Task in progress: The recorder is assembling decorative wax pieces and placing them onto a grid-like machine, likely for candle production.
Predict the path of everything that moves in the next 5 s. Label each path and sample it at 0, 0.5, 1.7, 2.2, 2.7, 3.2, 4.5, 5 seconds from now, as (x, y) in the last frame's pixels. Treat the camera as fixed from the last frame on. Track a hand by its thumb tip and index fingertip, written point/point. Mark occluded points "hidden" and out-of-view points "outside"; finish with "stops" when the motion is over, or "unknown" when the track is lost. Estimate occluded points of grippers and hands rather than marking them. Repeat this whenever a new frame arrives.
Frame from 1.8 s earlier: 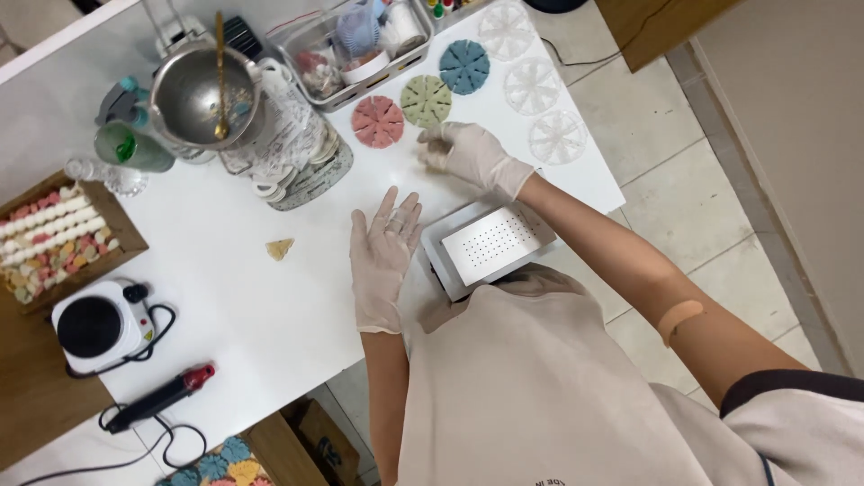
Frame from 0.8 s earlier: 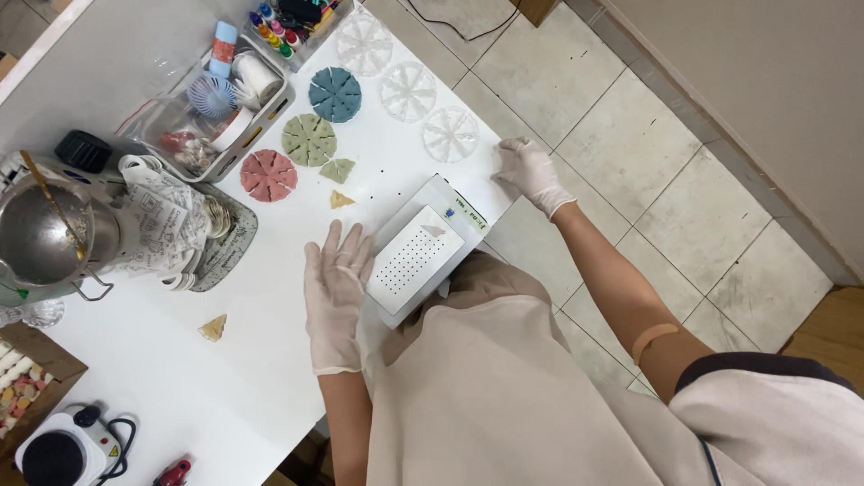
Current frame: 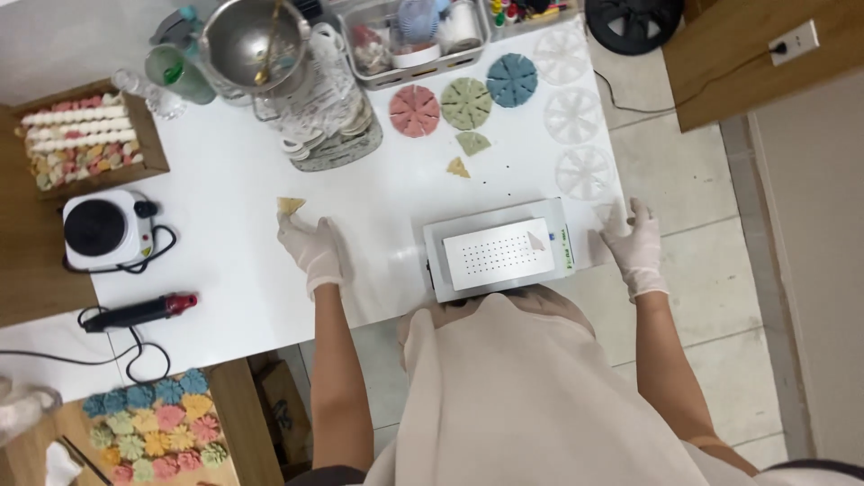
yellow wax wedge: (289, 205) (291, 216) (417, 227) (420, 234) (391, 268) (353, 307) (187, 39) (235, 51)
clear triangular plastic mold: (289, 205) (291, 216) (417, 229) (420, 235) (391, 269) (354, 309) (186, 40) (234, 52)
left hand: (324, 218)/(280, 211) (303, 215)/(292, 210) (408, 234)/(406, 194) (413, 245)/(411, 207) (376, 280)/(371, 248) (341, 320)/(340, 296) (188, 65)/(124, 9) (241, 76)/(180, 19)
right hand: (599, 233)/(631, 198) (570, 224)/(589, 194) (420, 254)/(426, 213) (437, 247)/(432, 229) (440, 223)/(433, 219) (298, 85)/(294, 79) (214, 71)/(222, 31) (250, 63)/(255, 48)

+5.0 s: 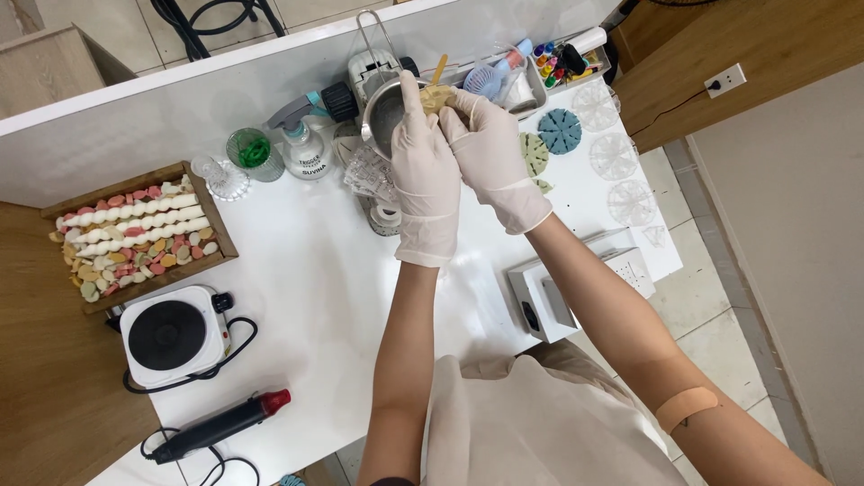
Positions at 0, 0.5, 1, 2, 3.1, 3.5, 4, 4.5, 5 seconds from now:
yellow wax wedge: (433, 99) (427, 97) (433, 106) (439, 121) (554, 164) (627, 163) (631, 243) (584, 291) (600, 287)
clear triangular plastic mold: (432, 100) (425, 98) (431, 109) (436, 129) (525, 160) (552, 173) (550, 200) (546, 251) (617, 275)
left hand: (435, 122)/(402, 71) (423, 109)/(398, 67) (427, 111)/(408, 75) (417, 116)/(420, 92) (532, 158)/(528, 125) (564, 173)/(553, 139) (561, 208)/(552, 163) (552, 232)/(544, 211) (609, 269)/(600, 258)
right hand: (443, 109)/(435, 95) (436, 106)/(429, 96) (449, 114)/(439, 106) (461, 113)/(466, 97) (563, 155)/(571, 148) (627, 152)/(638, 145) (638, 230)/(641, 225) (590, 293)/(591, 288) (628, 295)/(626, 259)

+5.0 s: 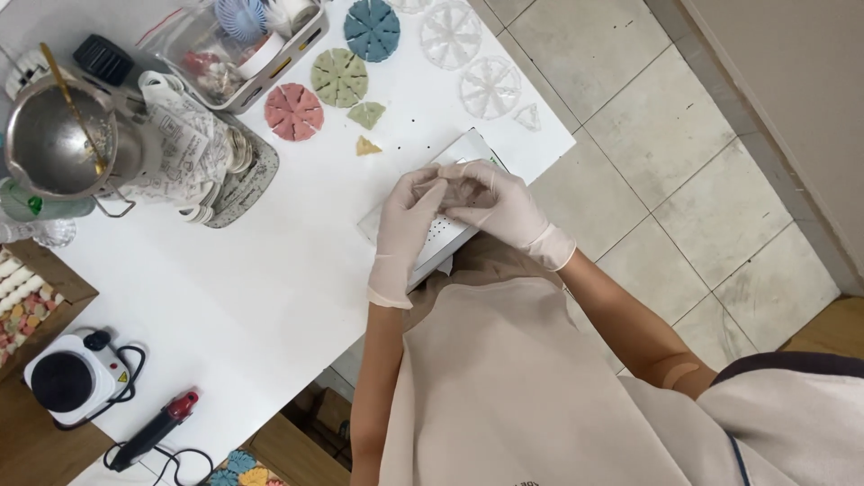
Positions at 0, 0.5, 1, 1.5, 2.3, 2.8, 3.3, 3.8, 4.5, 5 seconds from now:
yellow wax wedge: (434, 209) (445, 202) (445, 202) (413, 190) (347, 151) (349, 161) (352, 161) (336, 145) stops
clear triangular plastic mold: (447, 190) (579, 132) (559, 105) (553, 103) (504, 110) stops
left hand: (440, 184)/(439, 169) (413, 195)/(415, 181) (445, 237)/(431, 172) (433, 208)/(407, 179) (375, 155)/(333, 135) (365, 173)/(337, 136) (366, 176)/(345, 146) (356, 163)/(334, 138) (360, 165)/(335, 133) (362, 163)/(339, 133)
right hand: (450, 219)/(441, 172) (576, 143)/(581, 114) (561, 118)/(554, 88) (564, 124)/(569, 96) (552, 140)/(557, 112) (380, 161)/(376, 135) (377, 164)/(380, 156) (369, 154)/(379, 150) (373, 155)/(385, 149) (378, 157)/(387, 149)

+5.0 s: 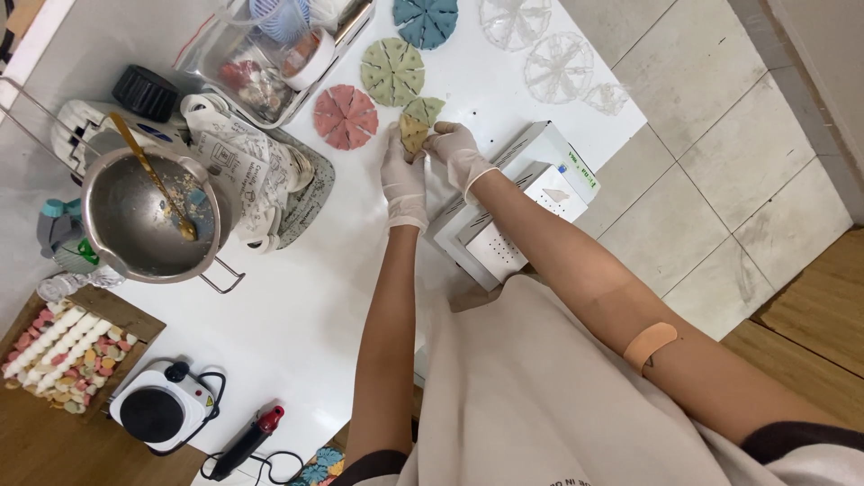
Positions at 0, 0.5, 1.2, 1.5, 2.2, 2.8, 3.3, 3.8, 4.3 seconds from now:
yellow wax wedge: (412, 140) (386, 123) stops
yellow wax wedge: (410, 127) (384, 109) stops
bunch of clear plastic wedge molds: (559, 68) (559, 68) (559, 68) (559, 68) (520, 50) (532, 19) (526, 14) (520, 17) (506, 31)
left hand: (420, 152)/(393, 122) (415, 158)/(382, 126) (413, 191)/(387, 172) (393, 225)/(364, 214) (496, 260)/(469, 246) (518, 38)/(513, 27) (517, 54)/(516, 28) (513, 52)/(515, 37) (503, 43)/(467, 41)
right hand: (427, 137)/(433, 125) (441, 108)/(441, 89) (639, 107)/(657, 80) (631, 62)/(629, 46) (545, 42)/(526, 23) (541, 32)/(535, 16) (544, 45)/(529, 19) (537, 19)/(533, 11) (533, 41)/(525, 37)

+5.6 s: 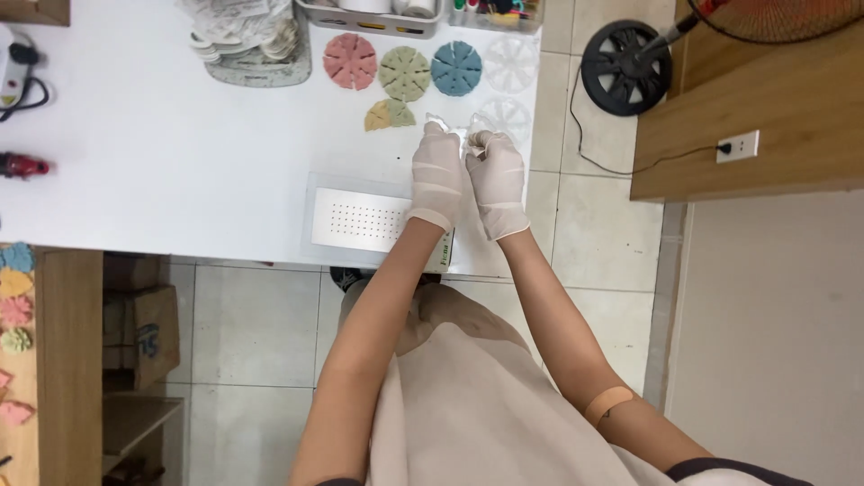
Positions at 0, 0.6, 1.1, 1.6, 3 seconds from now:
bunch of clear plastic wedge molds: (456, 132) (213, 228) (96, 377) (98, 419) outside
left hand: (456, 153)/(455, 150) (232, 250)/(230, 246) (114, 380)/(114, 379) (122, 412)/(119, 416) outside
right hand: (468, 154)/(471, 140) (238, 249)/(226, 235) (114, 393)/(106, 384) (126, 421)/(105, 423) outside

